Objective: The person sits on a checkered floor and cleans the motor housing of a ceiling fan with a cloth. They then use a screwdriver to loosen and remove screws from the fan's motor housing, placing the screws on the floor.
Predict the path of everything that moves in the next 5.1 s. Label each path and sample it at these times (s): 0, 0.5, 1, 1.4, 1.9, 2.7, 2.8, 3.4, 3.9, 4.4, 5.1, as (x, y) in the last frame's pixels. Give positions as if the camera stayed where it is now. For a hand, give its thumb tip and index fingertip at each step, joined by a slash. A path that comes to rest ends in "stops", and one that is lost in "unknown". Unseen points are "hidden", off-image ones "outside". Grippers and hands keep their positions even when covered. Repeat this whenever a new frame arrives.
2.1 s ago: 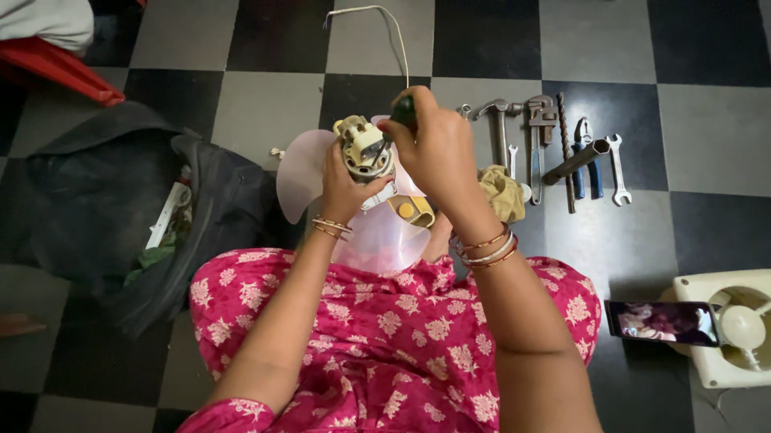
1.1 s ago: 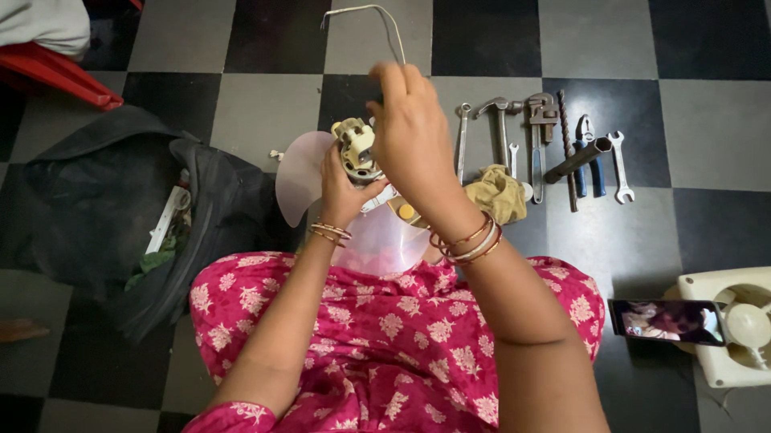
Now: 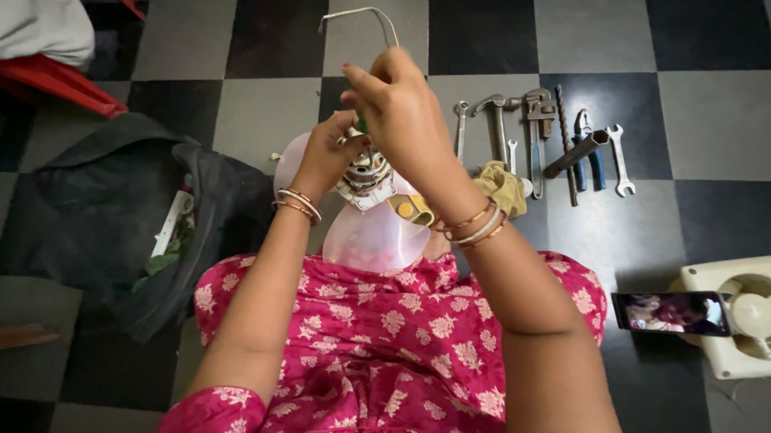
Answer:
green-handled screwdriver: (361, 123) (363, 127) (365, 131) (371, 132) (378, 134) (377, 128) (382, 126) (473, 217) (463, 235) (464, 235) (440, 213)
left hand: (366, 143)/(366, 129) (362, 143)/(365, 130) (366, 149)/(371, 145) (375, 153)/(376, 144) (378, 153)/(384, 145) (371, 155)/(370, 139) (354, 148)/(359, 129) (361, 166)/(366, 170) (361, 171)/(354, 174) (374, 165)/(361, 161) (356, 167)/(348, 162)
right hand: (357, 99)/(348, 78) (360, 120)/(352, 110) (360, 111)/(366, 88) (359, 115)/(388, 112) (398, 122)/(378, 115) (384, 108)/(370, 94) (385, 120)/(375, 83) (489, 180)/(481, 166) (473, 203)/(464, 193) (470, 202)/(460, 191) (421, 207)/(419, 197)

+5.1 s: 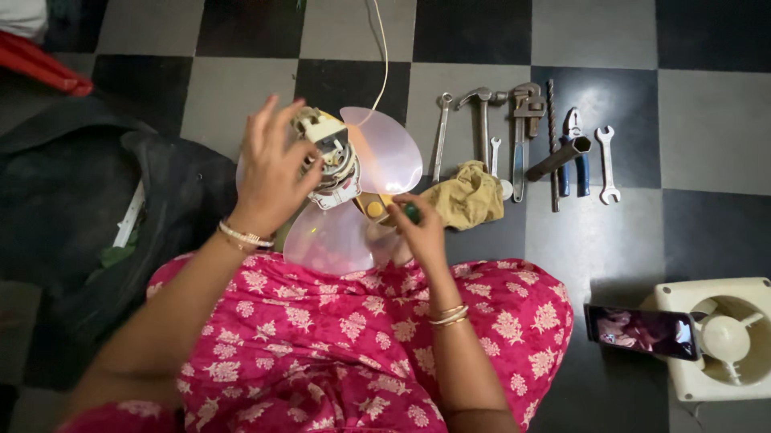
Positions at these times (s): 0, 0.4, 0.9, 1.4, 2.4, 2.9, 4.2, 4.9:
green-handled screwdriver: (410, 213) (349, 164) (361, 263) (466, 204) (533, 206) (536, 193) (381, 247) (368, 245)
small metal screw: hidden hidden (322, 228) hidden hidden hidden (530, 232) (530, 232)
left hand: (317, 165)/(309, 160) (288, 218)/(286, 216) (321, 230)/(322, 222) (343, 247)/(352, 228) (359, 254)/(362, 235) (343, 251)/(344, 231) (351, 115)/(360, 105) (345, 127)/(348, 131)
right hand: (390, 206)/(390, 196) (335, 164)/(343, 154) (354, 232)/(342, 227) (443, 210)/(435, 207) (539, 211)/(541, 205) (540, 193)/(539, 184) (393, 259)/(410, 218) (376, 246)/(376, 222)

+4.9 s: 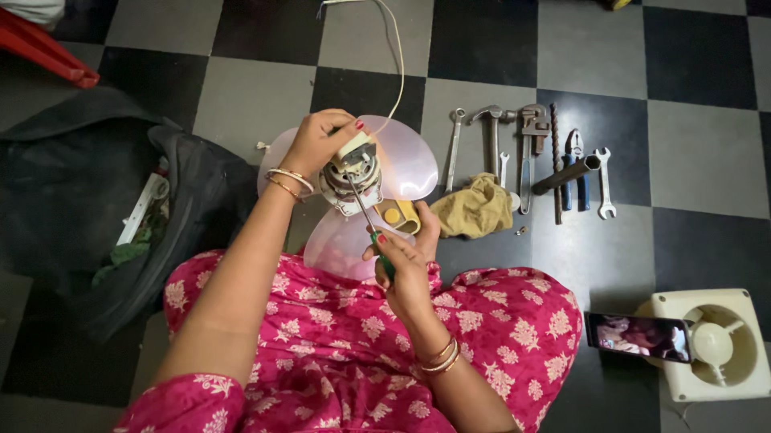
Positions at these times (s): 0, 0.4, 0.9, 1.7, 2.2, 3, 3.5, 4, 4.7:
right hand: (382, 236)/(381, 216) (383, 233)/(370, 224) (386, 235)/(397, 212) (381, 235)/(378, 214) (380, 234)/(373, 218) (378, 233)/(371, 219) (378, 234)/(370, 221) (366, 235)/(368, 217) (384, 221)/(360, 232)

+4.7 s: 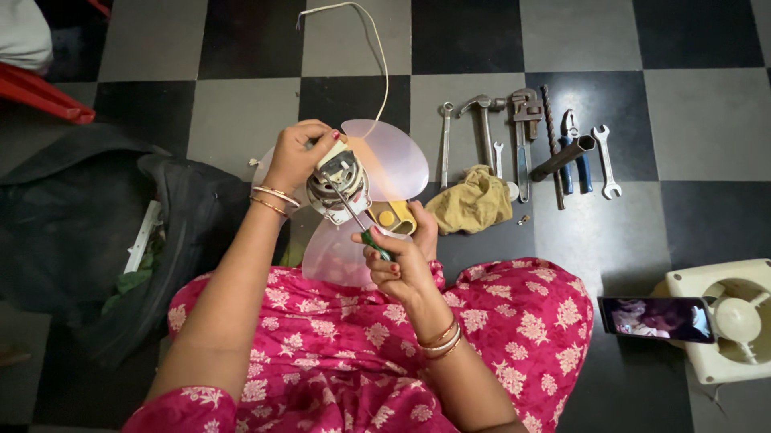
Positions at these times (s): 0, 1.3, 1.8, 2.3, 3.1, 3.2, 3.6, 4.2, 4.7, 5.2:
green-handled screwdriver: (366, 236) (381, 224) (364, 237) (364, 233) (351, 210) (359, 220) (363, 238) (360, 212) (365, 231) (363, 230)
left hand: (335, 135)/(340, 139) (328, 137)/(330, 140) stops
right hand: (378, 223)/(356, 237) (403, 215)/(380, 219) (378, 238)/(376, 228) (380, 230)/(361, 221) (369, 228)/(367, 199) (374, 223)/(366, 203) (373, 225)/(347, 240) (378, 210)/(375, 200) (370, 217)/(352, 237) (376, 220)/(385, 207)

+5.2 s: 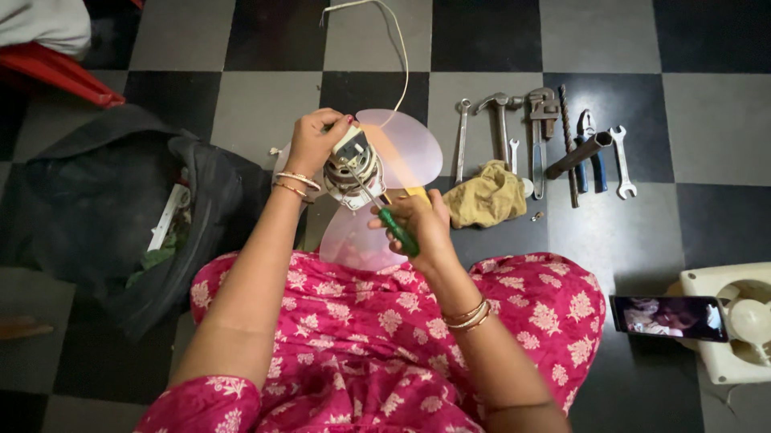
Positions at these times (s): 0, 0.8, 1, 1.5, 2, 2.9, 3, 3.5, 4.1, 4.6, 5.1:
green-handled screwdriver: (384, 215) (378, 189) (398, 205) (396, 205) (379, 212) (364, 181) (355, 188) (357, 182) (374, 183) (358, 176) (358, 191)
right hand: (398, 205)/(406, 194) (391, 197)/(389, 173) (421, 191)/(408, 183) (399, 209)/(402, 202) (386, 212)/(390, 210) (351, 167)/(356, 162) (351, 165)/(356, 158) (352, 163)/(360, 158) (359, 173)/(364, 159) (356, 177)/(358, 165) (355, 178)/(354, 160)

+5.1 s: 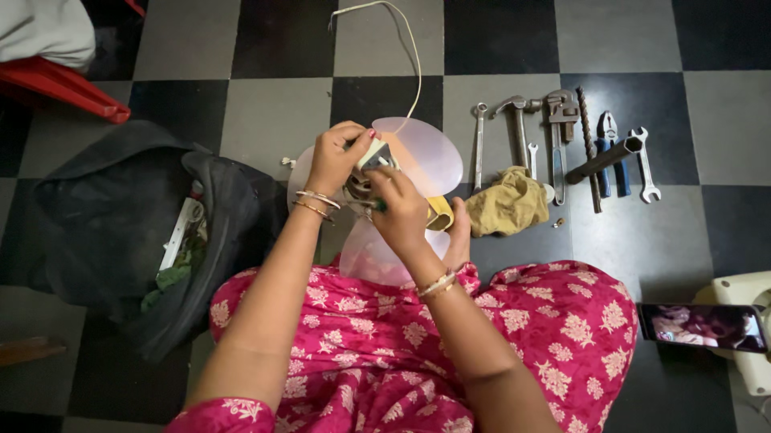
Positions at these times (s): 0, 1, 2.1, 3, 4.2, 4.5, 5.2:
green-handled screwdriver: (377, 204) (387, 187) (376, 197) (383, 183) (392, 187) stops
right hand: (374, 191)/(372, 173) (368, 176)/(380, 182) (374, 196)/(370, 176) (369, 181)/(373, 174) (369, 179)/(366, 189) stops

